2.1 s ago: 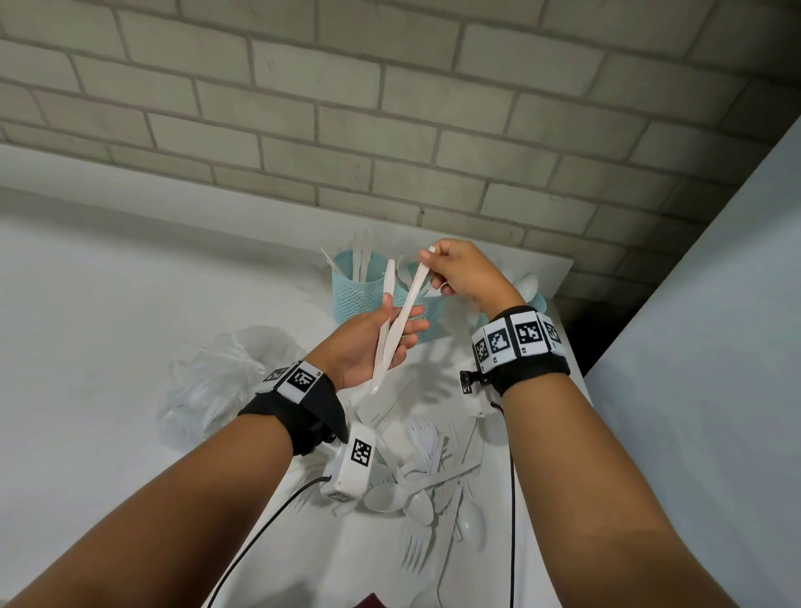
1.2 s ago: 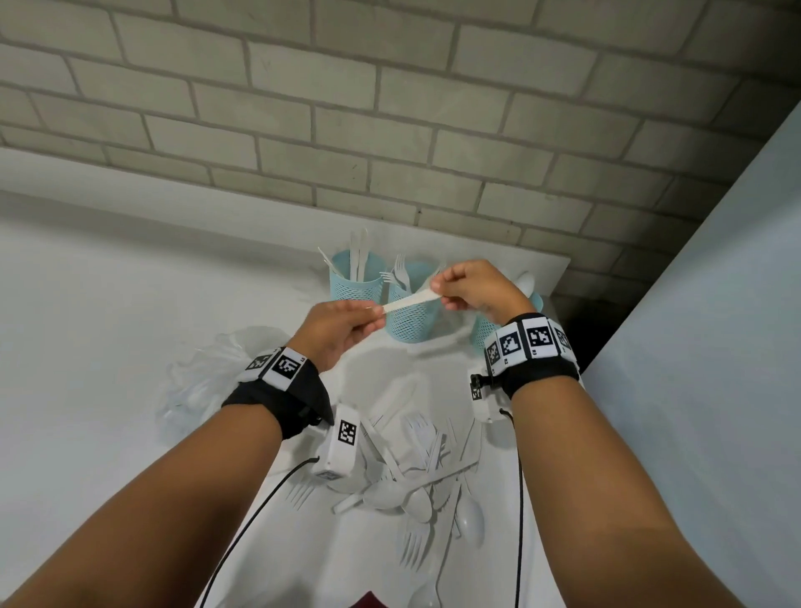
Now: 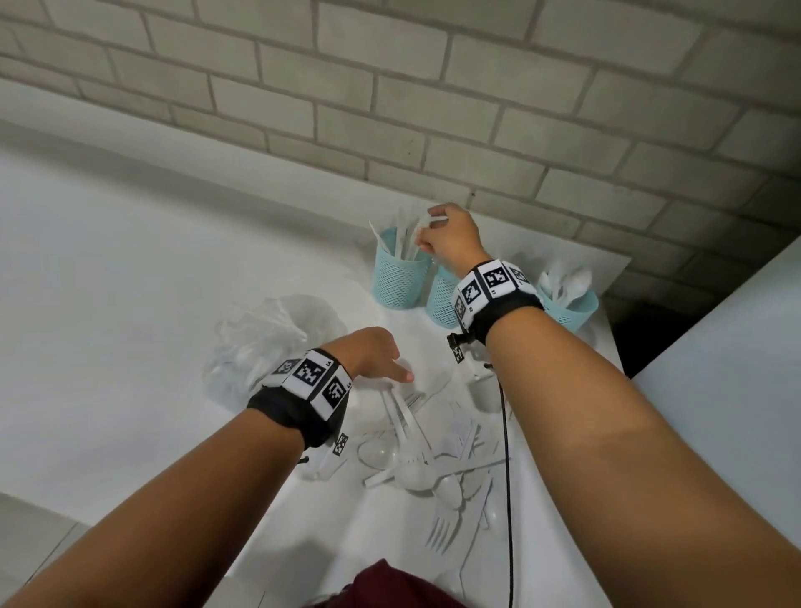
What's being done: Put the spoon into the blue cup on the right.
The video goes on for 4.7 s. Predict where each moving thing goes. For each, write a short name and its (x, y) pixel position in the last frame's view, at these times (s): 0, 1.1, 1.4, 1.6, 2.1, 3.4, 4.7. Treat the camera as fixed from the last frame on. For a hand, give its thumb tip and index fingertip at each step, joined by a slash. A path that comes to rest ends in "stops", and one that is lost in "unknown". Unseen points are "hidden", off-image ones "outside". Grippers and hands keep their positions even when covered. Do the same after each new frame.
pair of white plastic knives: (414, 241) (435, 245) (435, 245) (435, 245) (435, 245) hidden hidden
white plastic knife: hidden hidden hidden hidden (442, 327) (465, 273) (431, 270)
bunch of white plastic forks: hidden hidden hidden (446, 417) (423, 370) (436, 319) (426, 326)
left hand: (414, 371)/(392, 351) (462, 545)/(455, 404) (447, 474)/(402, 375) (443, 453)/(403, 376) (437, 384)/(416, 352) (459, 322)/(470, 314) (443, 311)/(452, 313)
right hand: (420, 238)/(424, 221) (474, 424)/(505, 428) (468, 405)/(482, 402) (462, 398)/(477, 405) (447, 379)/(455, 383) (445, 298)/(453, 298) (484, 254)/(477, 274)

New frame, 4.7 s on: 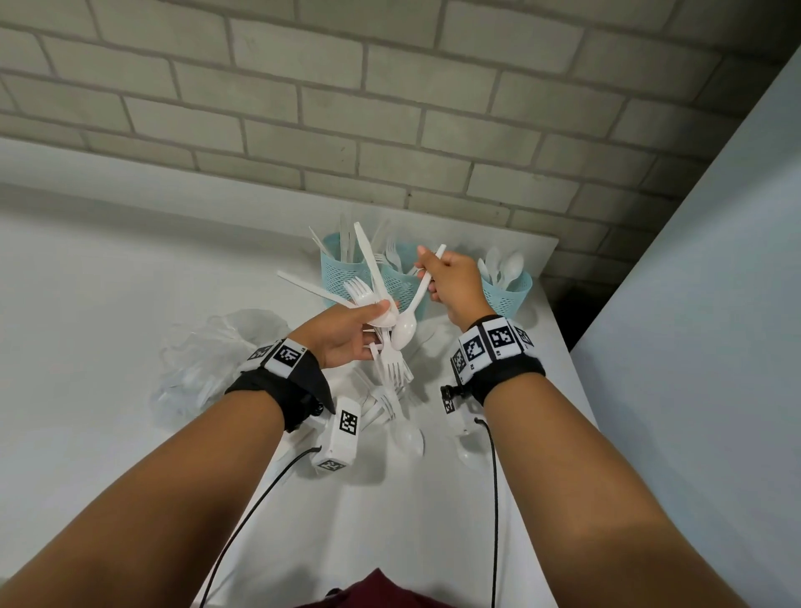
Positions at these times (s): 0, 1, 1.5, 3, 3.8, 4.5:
white plastic spoon: (418, 298) (405, 318) (397, 298) (344, 265) (481, 212) (496, 266)
white plastic knife: (373, 270) (346, 277) (350, 274) hidden (393, 261) (412, 258)
bunch of white plastic forks: (376, 323) (371, 323) (368, 321) (337, 325) (364, 294) (384, 298)
left hand: (389, 307)/(398, 308) (375, 305)/(383, 305) (379, 302)/(383, 301) (360, 316)/(365, 318) (382, 279)/(394, 283) (404, 291)/(414, 277)
right hand: (421, 249)/(418, 268) (392, 297)/(406, 278) (381, 287)/(394, 267) (352, 265)/(371, 279) (469, 221)/(461, 224) (504, 243)/(519, 221)

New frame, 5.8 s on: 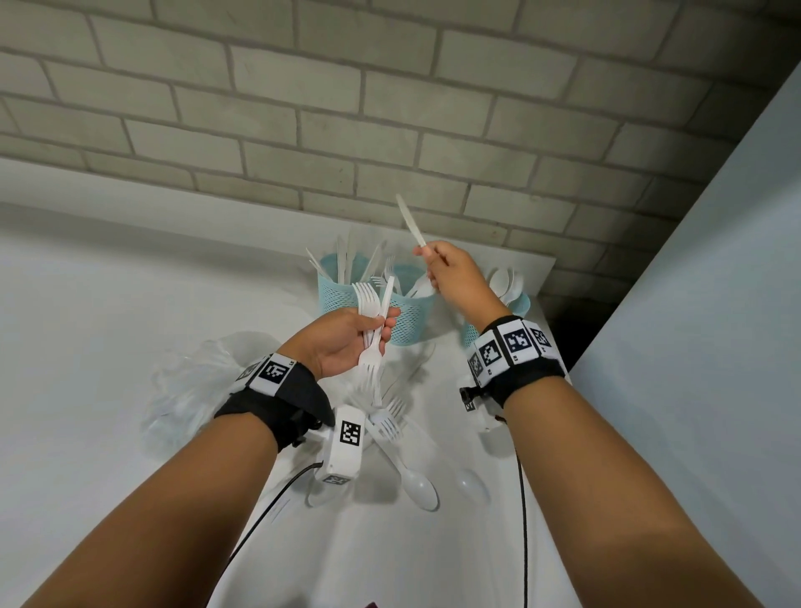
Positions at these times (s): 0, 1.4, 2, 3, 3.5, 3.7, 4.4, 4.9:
bunch of white plastic forks: (373, 328) (357, 323) (351, 319) (381, 302) (416, 272) (404, 277) stops
white plastic knife: hidden hidden hidden hidden (410, 369) (410, 369) (395, 389) (435, 371)
left hand: (382, 322)/(401, 313) (369, 309)/(380, 301) (355, 296)/(369, 298) (380, 289)/(383, 304) (384, 348)/(377, 359) (375, 368)/(359, 383) (320, 479)/(303, 426) (318, 466)/(304, 452)
right hand: (427, 245)/(413, 253) (359, 266)/(373, 279) (418, 261)/(429, 297) (382, 321)/(386, 333) (415, 272)/(421, 269) (429, 266)/(434, 247) (400, 377)/(405, 373) (439, 392)/(444, 387)

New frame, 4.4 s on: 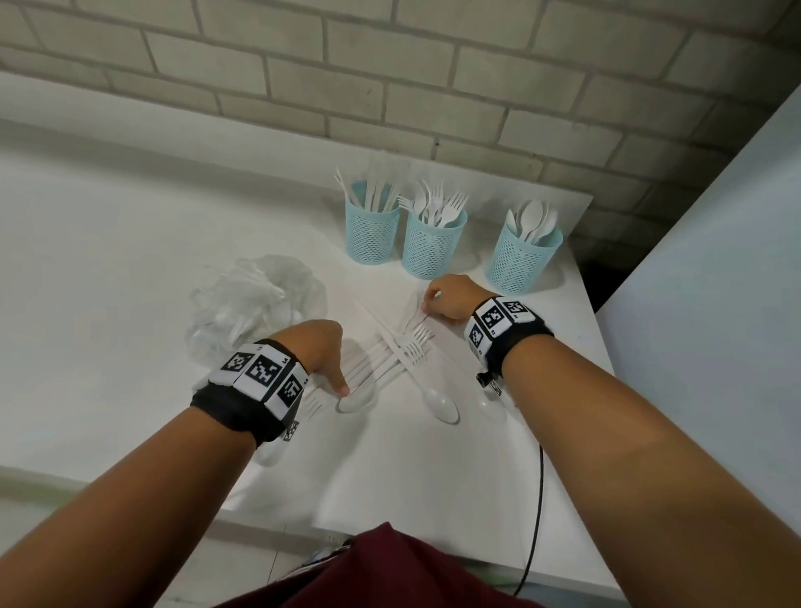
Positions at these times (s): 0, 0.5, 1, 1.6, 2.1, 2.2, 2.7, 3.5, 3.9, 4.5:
white plastic knife: (421, 316) (462, 299) (488, 331) (480, 376) (448, 337) (455, 303) (416, 303) (455, 258) (475, 235) (437, 241)
translucent white plastic spoon: (481, 395) (481, 395) (481, 395) (500, 429) hidden hidden hidden (468, 288) (442, 269) (426, 279)
white plastic fork: (332, 389) hidden hidden hidden (372, 351) (370, 344) (386, 320) (413, 246) (400, 259) (401, 280)
white plastic fork: hidden hidden hidden hidden hidden hidden hidden (422, 243) (412, 256) (414, 255)
white plastic fork: (394, 360) (394, 360) (394, 360) (394, 360) (394, 360) (394, 360) (426, 351) (405, 381) stops
left hand: (349, 389)/(333, 344) (348, 378)/(334, 366) (366, 357)/(357, 361) (374, 345)/(366, 350) (375, 345)/(376, 359) (377, 338)/(381, 350) (393, 307)/(397, 317) (405, 260)/(406, 261) (402, 268)/(411, 287) (422, 273)/(437, 272)
right hand: (426, 305)/(430, 303) (464, 322)/(469, 316) (496, 330)/(501, 328) (474, 397)/(508, 396) (463, 343)/(470, 357) (463, 325)/(468, 345) (413, 309)/(422, 319) (426, 263)/(417, 270) (458, 231)/(437, 245) (423, 231)/(401, 257)

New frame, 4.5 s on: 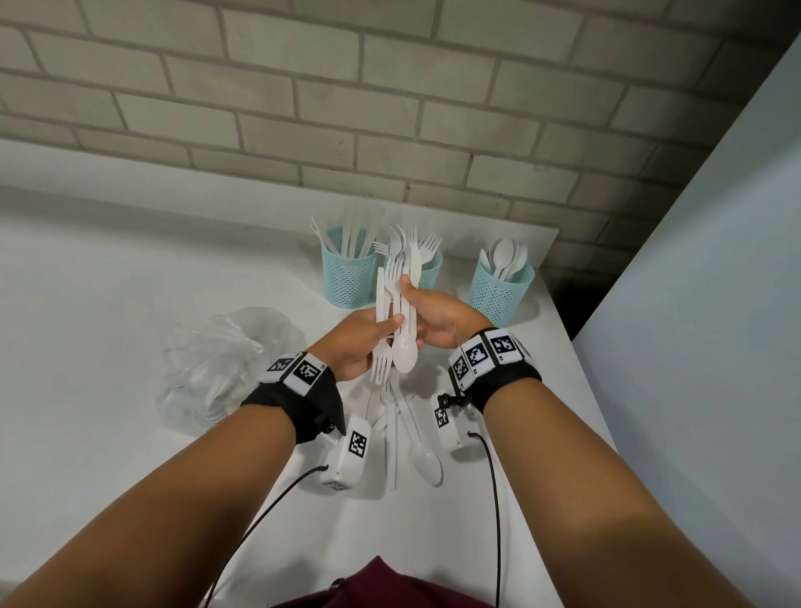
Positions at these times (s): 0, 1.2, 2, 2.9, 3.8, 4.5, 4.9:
white plastic knife: (414, 286) (429, 274) (426, 263) (362, 230) stops
translucent white plastic spoon: (405, 328) (372, 331) (387, 301) (347, 306) (386, 324) (408, 319) (524, 222)
white plastic fork: (380, 328) (366, 331) (357, 325) (334, 308) (372, 313) (371, 306) (383, 295)
white plastic fork: (392, 301) (385, 312) (379, 309) (338, 282) (387, 288) (394, 291) (407, 282)
left hand: (401, 319)/(416, 317) (389, 308)/(412, 310) (376, 299)/(398, 307) (351, 297)/(363, 285) (393, 300)/(409, 307) (406, 301)/(405, 304) (404, 281)/(416, 292)
right hand: (399, 277)/(380, 303) (407, 263)/(393, 281) (406, 255)/(394, 264) (356, 193)/(358, 183) (376, 263)/(399, 271) (409, 316)/(411, 327) (521, 226)/(516, 210)

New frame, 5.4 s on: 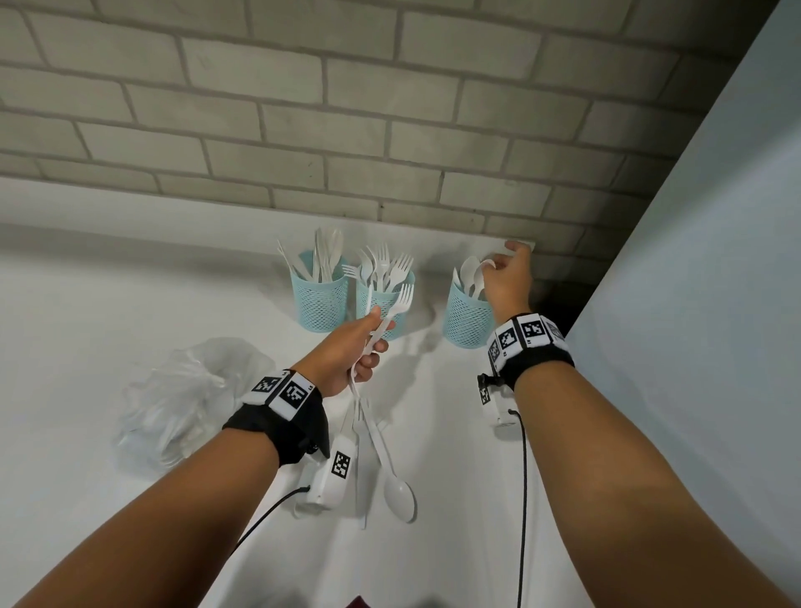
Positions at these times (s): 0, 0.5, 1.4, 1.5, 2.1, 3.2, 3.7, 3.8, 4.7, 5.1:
white plastic fork: (363, 336) (370, 345) (358, 323) (364, 327) (441, 286) (387, 296) (370, 275) stops
white plastic fork: (383, 326) (384, 347) (354, 321) (356, 323) (367, 302) (380, 297) (366, 277) (369, 281) (376, 276) (376, 276)
left hand: (379, 306)/(396, 326) (389, 313)/(410, 339) (354, 317)/(342, 299) (353, 318)/(341, 300) (325, 303)/(323, 294) (363, 329)/(382, 322) (360, 326)/(368, 322) (356, 327)/(369, 322) (347, 366)/(335, 383) (385, 461)/(352, 426)
right hand: (490, 267)/(504, 246) (377, 270)/(377, 291) (379, 317)/(396, 343) (380, 322)/(385, 338) (431, 300)/(429, 297) (370, 302)/(365, 295) (353, 288)/(347, 291) (358, 283)/(351, 293) (377, 344)/(387, 344) (381, 450)/(396, 445)

